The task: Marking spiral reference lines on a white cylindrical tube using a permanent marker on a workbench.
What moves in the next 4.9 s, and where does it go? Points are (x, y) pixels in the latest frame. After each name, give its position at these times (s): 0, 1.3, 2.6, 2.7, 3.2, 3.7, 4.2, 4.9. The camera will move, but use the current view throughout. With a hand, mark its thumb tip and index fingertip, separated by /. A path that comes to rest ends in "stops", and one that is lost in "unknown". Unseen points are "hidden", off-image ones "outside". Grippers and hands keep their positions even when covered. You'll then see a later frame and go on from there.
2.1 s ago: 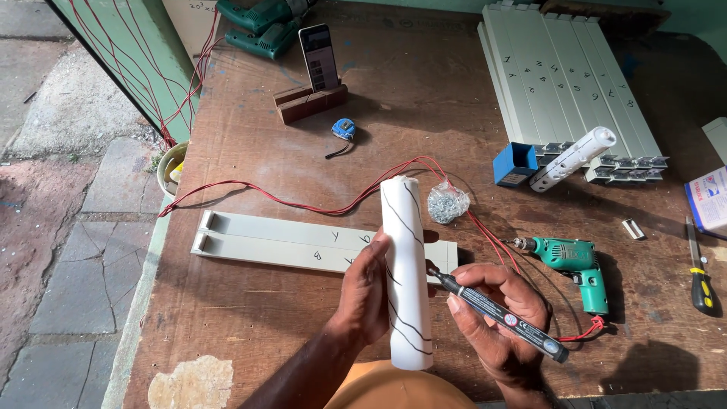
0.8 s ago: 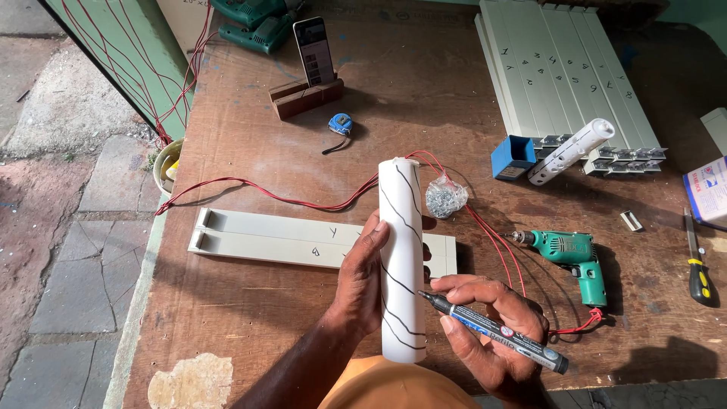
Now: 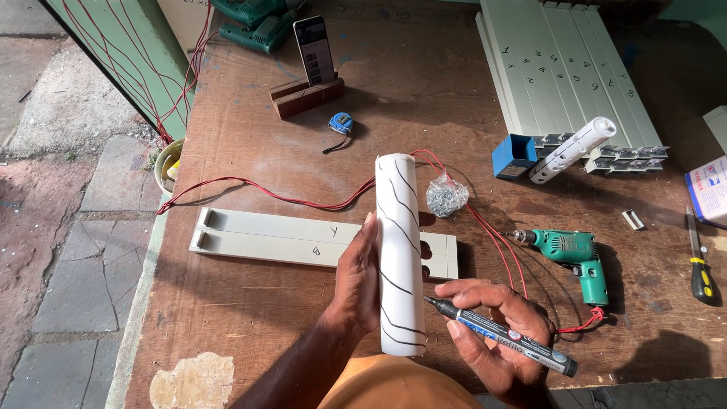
white tube with black spiral lines: (400, 254) (395, 252) (395, 249) (395, 250) (392, 245) (386, 245) stops
black permanent marker: (504, 336) (500, 342) (500, 345) (498, 346) (508, 350) (517, 356) (512, 361) (510, 363)
left hand: (369, 220)/(410, 223) (362, 219)/(416, 227) (366, 221)/(410, 225) (365, 220)/(410, 225) (361, 216)/(409, 223) (356, 218)/(401, 217) (356, 217)/(395, 204) (353, 217)/(395, 197)
right hand: (455, 324)/(458, 301) (453, 336)/(455, 312) (452, 337)/(452, 314) (449, 336)/(451, 314) (462, 343)/(461, 321) (472, 349)/(470, 326) (468, 356)/(467, 332) (463, 357)/(465, 332)

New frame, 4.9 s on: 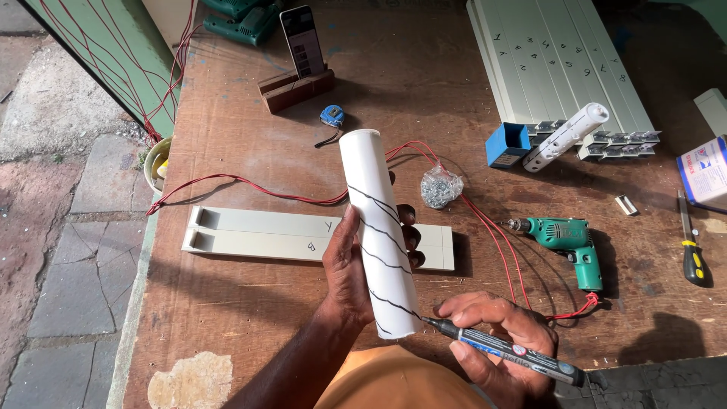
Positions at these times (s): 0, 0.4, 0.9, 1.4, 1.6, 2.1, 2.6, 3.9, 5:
white tube with black spiral lines: (379, 234) (377, 234) (389, 242) (394, 256) (387, 254) (401, 252) (394, 239) (436, 237) (423, 258)
black permanent marker: (507, 351) (509, 352) (500, 325) (521, 307) (524, 307) (476, 312) (479, 315) (526, 269) (534, 269)
left hand: (347, 209)/(390, 188) (344, 208)/(388, 183) (363, 225)/(391, 197) (389, 241)/(395, 206) (356, 232)/(396, 208) (345, 220)/(379, 193) (401, 248)/(397, 209) (448, 287)/(411, 213) (433, 277)/(415, 224)
right hand: (460, 346)/(462, 322) (461, 351)/(462, 325) (486, 324)/(485, 302) (504, 300)/(497, 275) (502, 293)/(491, 268) (426, 319)/(456, 288) (428, 323)/(453, 289) (484, 236)/(498, 210) (485, 252)/(486, 224)

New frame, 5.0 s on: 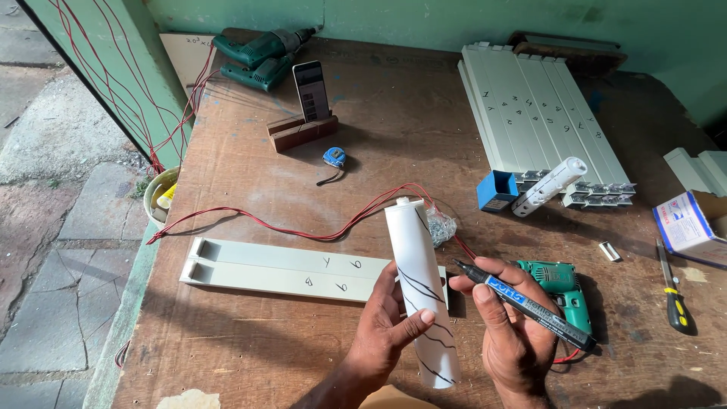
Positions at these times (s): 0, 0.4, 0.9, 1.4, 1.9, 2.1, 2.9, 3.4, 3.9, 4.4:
white tube with black spiral lines: (421, 293) (404, 297) (408, 304) (410, 293) (428, 315) (426, 315) (416, 306) (402, 311) (407, 294) (414, 302)
black permanent marker: (526, 306) (522, 325) (520, 325) (514, 337) (506, 329) (502, 325) (490, 321) (505, 328) (502, 335) (493, 310)
left hand: (431, 312)/(413, 260) (386, 303)/(421, 270) (391, 306)/(422, 271) (418, 311)/(414, 270) (462, 344)/(412, 267) (447, 332)/(411, 262) (459, 335)/(395, 254) (377, 289)/(402, 261) (436, 308)/(401, 251) (433, 307)/(409, 260)
right hand: (481, 289)/(481, 262) (492, 298)/(483, 268) (495, 309)/(478, 281) (466, 319)/(476, 295) (457, 305)/(470, 282) (455, 299)/(468, 278) (459, 304)/(461, 275) (473, 302)/(473, 272) (470, 313)/(468, 285) (453, 288)/(461, 267)

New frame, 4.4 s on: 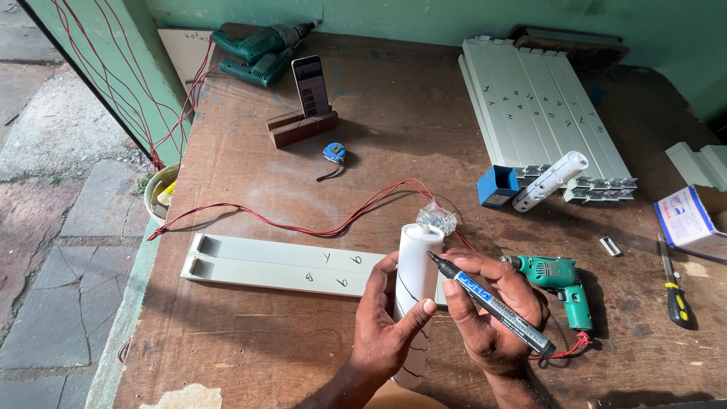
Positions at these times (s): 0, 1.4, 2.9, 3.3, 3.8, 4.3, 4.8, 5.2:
left hand: (433, 303)/(410, 255) (434, 305)/(405, 253) (436, 305)/(407, 253) (435, 303)/(406, 252) (433, 300)/(407, 250) (426, 292)/(407, 246) (413, 283)/(409, 244) (428, 296)/(413, 248)

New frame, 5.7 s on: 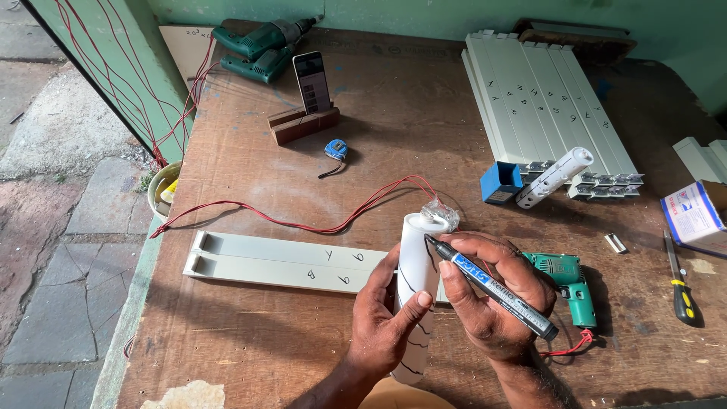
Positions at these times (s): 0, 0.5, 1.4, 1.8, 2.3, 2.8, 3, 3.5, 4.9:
white tube with black spiral lines: (417, 290) (416, 289) (416, 292) (413, 293) (405, 303) (406, 306) (402, 306) (398, 305) (391, 305)
black permanent marker: (494, 289) (495, 297) (500, 318) (503, 323) (502, 327) (487, 331) (489, 335) (486, 339) (490, 344)
left hand: (428, 296)/(408, 247) (427, 294)/(409, 244) (415, 287)/(406, 239) (397, 277)/(400, 236) (370, 262)/(402, 245) (373, 264)/(411, 251) (367, 262)/(409, 251) (364, 263)/(406, 265) (367, 294)/(403, 275)
right hand: (449, 266)/(458, 243) (450, 274)/(459, 252) (456, 295)/(462, 274) (456, 300)/(462, 280) (456, 308)/(462, 285) (440, 313)/(445, 288) (445, 318)/(448, 295) (448, 325)/(454, 298) (445, 333)/(446, 312)

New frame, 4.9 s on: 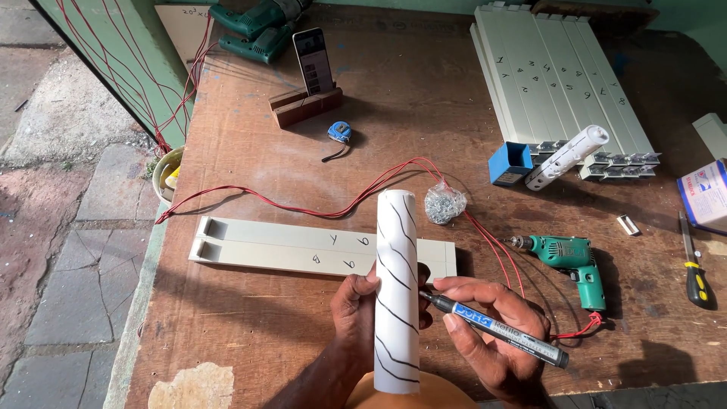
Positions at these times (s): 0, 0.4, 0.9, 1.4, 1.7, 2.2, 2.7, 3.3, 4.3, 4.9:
white tube with black spiral lines: (396, 290) (402, 269) (408, 271) (405, 266) (410, 270) (400, 269) (414, 273) (404, 268) (414, 254) (411, 246)
black permanent marker: (498, 329) (490, 307) (475, 297) (494, 320) (480, 302) (500, 318) (480, 314) (504, 343) (474, 313) (467, 311)
left hand: (372, 278)/(409, 259) (386, 280)/(410, 262) (390, 292)/(418, 258) (384, 289)/(415, 256) (390, 293)/(412, 250) (386, 292)/(410, 249) (390, 297)/(409, 253) (392, 299)/(411, 246) (407, 306)/(407, 254) (407, 318)/(402, 249)
right hand: (452, 318)/(452, 297) (447, 299)/(446, 275) (434, 290)/(438, 270) (450, 309)/(451, 290) (437, 292)/(439, 274) (458, 310)/(458, 287) (439, 305)/(441, 286) (460, 332)/(459, 311) (438, 305)/(440, 281) (430, 302)/(434, 285)

